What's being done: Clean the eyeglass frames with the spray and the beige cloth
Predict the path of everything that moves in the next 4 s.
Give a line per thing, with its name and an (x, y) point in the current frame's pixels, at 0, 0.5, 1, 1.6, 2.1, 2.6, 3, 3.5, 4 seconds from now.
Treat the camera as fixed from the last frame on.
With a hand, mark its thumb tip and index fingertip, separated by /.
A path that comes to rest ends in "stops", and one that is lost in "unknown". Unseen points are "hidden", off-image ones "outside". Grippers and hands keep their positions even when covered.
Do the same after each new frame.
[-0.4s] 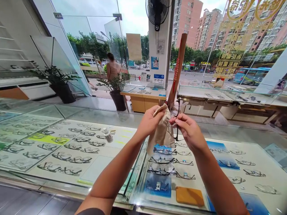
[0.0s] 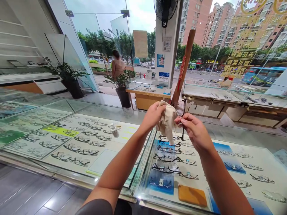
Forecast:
beige cleaning cloth: (167, 120) (171, 115) (172, 119) (175, 116) (176, 116) (177, 118) (177, 116) (176, 118) (176, 115)
left hand: (167, 106)/(166, 109) (173, 105)/(167, 112) (173, 107)/(171, 113) (180, 110)/(174, 110) (181, 114)/(178, 112) (182, 119)/(179, 114) (179, 114)/(179, 114) (182, 119)/(177, 116) (179, 120)/(178, 116)
right hand: (180, 120)/(181, 122) (178, 119)/(177, 124) (177, 120)/(175, 125) (179, 121)/(177, 125) (178, 121)/(176, 124) (179, 123)/(176, 124) (181, 122)/(179, 122) (177, 125)/(174, 122) (183, 121)/(180, 125)

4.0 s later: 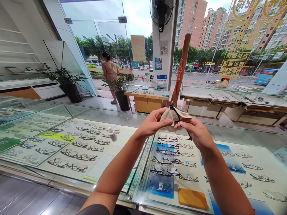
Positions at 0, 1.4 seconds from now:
left hand: (174, 121)/(174, 118) (171, 110)/(171, 118)

